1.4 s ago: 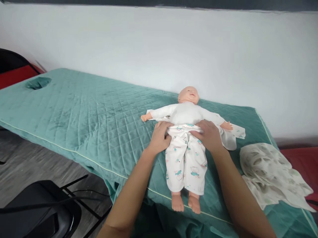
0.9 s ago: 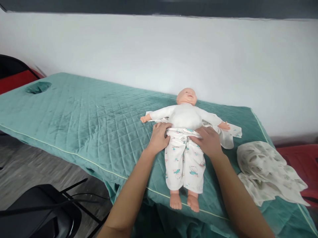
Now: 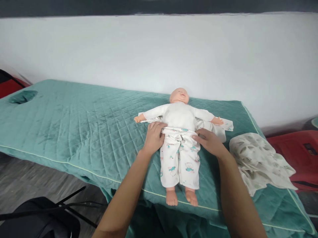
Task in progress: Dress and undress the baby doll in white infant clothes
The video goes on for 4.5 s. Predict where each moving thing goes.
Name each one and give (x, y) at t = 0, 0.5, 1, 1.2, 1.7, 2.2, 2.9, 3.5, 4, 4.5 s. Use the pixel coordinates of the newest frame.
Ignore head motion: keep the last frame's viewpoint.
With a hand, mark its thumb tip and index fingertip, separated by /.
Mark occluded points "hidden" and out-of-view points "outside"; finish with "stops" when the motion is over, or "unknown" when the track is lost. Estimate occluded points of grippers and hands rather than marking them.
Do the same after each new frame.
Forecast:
baby doll: (179, 120) (180, 113) (179, 114) (179, 118) stops
white baby pants with teal print: (180, 155) (179, 143) (179, 147) (179, 150) (179, 152) (179, 154) (178, 156) (182, 156) (179, 151) (178, 153)
left hand: (162, 133)/(167, 126) (163, 123)/(169, 116) (161, 130)/(167, 125) (161, 140)/(166, 135) (161, 145)/(167, 137) (161, 152)/(165, 153) (160, 154)/(165, 152) (170, 187)/(172, 162) (180, 176)/(174, 153) (170, 174)/(170, 151)
right hand: (192, 136)/(195, 139) (188, 132)/(193, 129) (186, 136)/(194, 136) (187, 134)/(195, 136) (187, 143)/(195, 148) (183, 150)/(190, 144) (184, 162)/(192, 165) (187, 158)/(189, 156) (183, 169)/(185, 157) (177, 172)/(183, 161)

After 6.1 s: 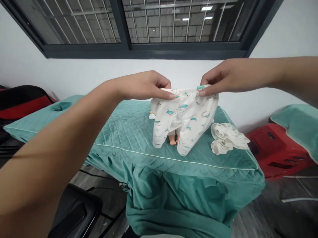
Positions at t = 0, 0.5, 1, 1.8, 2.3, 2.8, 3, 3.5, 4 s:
baby doll: (177, 113) (177, 113) (177, 113) (175, 112) (167, 109) (155, 112) (151, 110) (127, 108) (128, 108)
white baby pants with teal print: (183, 116) (184, 109) (151, 93) (151, 133) stops
white baby shirt with teal print: (197, 121) (197, 121) (197, 121) (197, 121) (197, 121) (197, 121) (197, 121) (197, 121) (182, 122)
left hand: (163, 86)/(158, 89) (170, 84)/(158, 89) (144, 73)/(150, 84) (171, 113)/(173, 116) (162, 108)/(165, 110) (148, 112)/(154, 115) (146, 110)/(153, 114) (122, 109)/(125, 116) (139, 124)/(146, 121)
right hand: (204, 75)/(214, 94) (197, 72)/(201, 82) (160, 101)/(156, 98) (179, 101)/(187, 98) (170, 97)/(178, 94) (163, 100)/(169, 101) (157, 100)/(163, 101) (134, 99)/(139, 99) (166, 110)/(171, 110)

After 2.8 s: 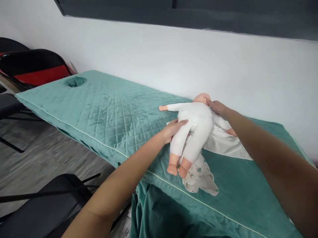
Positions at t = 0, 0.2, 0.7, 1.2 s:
baby doll: (196, 119) (190, 116) (154, 104) (158, 105)
white baby shirt with teal print: (224, 143) (224, 143) (224, 143) (221, 137)
left hand: (188, 120)/(191, 123) (186, 116)/(190, 121) (147, 104)/(149, 113) (168, 133)/(179, 130)
right hand: (205, 101)/(210, 103) (197, 100)/(201, 101) (162, 91)/(168, 91) (209, 118)/(213, 118)

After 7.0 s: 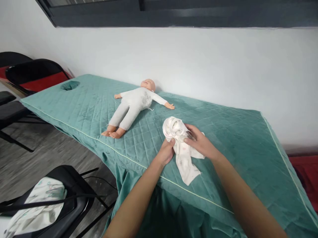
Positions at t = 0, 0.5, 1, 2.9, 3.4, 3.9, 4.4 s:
cream baby wrap shirt: (175, 131) (179, 128) (182, 128) (191, 146) (193, 148) (211, 142) (236, 141)
cream baby pants with faint print: (188, 162) (188, 161) (187, 160) (291, 183) (274, 176) (284, 187) (284, 187)
left hand: (174, 138)/(178, 130) (174, 132)/(183, 133) (171, 131)/(180, 130) (179, 139)/(177, 132) (184, 133)/(181, 126) (203, 111)/(215, 108) (168, 98)/(180, 89)
right hand: (185, 139)/(183, 125) (181, 130)/(180, 124) (191, 130)/(191, 128) (286, 173)/(294, 167) (254, 173)/(262, 157) (220, 112)/(206, 107) (304, 123)/(285, 117)

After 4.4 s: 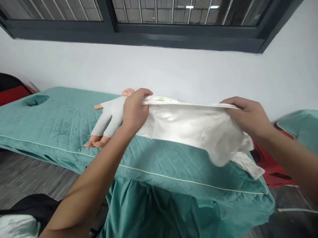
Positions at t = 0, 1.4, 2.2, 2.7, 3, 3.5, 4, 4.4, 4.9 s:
cream baby wrap shirt: (191, 126) (178, 130) (177, 129) (177, 128) (178, 130) (178, 129) (174, 128) (177, 129) (178, 128)
left hand: (144, 102)/(152, 95) (170, 117)/(167, 110) (170, 117)/(167, 112) (170, 117)/(166, 111) (170, 117)/(166, 114) (174, 123)/(169, 119) (146, 128)/(144, 122) (144, 119)/(145, 116) (139, 114)/(140, 112)
right hand: (227, 109)/(220, 107) (182, 122)/(186, 117) (182, 120)/(185, 118) (183, 120)/(187, 115) (182, 120)/(186, 116) (176, 123)/(179, 119) (170, 138)/(171, 129) (159, 114)/(161, 111) (162, 119)/(162, 113)

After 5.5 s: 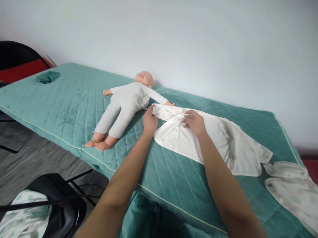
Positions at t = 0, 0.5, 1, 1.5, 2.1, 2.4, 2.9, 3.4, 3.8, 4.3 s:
cream baby wrap shirt: (209, 139) (210, 140) (217, 140) (215, 142) (212, 141) (209, 141) (210, 140) (209, 140) (207, 137) (207, 137)
left hand: (153, 116)/(155, 105) (167, 128)/(165, 125) (192, 153)/(189, 152) (168, 136)/(170, 135) (178, 145)/(186, 140) (184, 149)/(189, 148) (183, 148)/(186, 146) (186, 151)/(190, 148) (225, 176)/(223, 165) (233, 176)/(226, 174)
right hand: (186, 117)/(185, 115) (190, 114)/(190, 113) (200, 119)/(196, 117) (197, 117)/(194, 111) (185, 127)/(184, 119) (227, 138)/(224, 130) (261, 139)/(261, 140) (256, 142)/(274, 142) (264, 141)/(271, 137) (265, 139)/(276, 133)

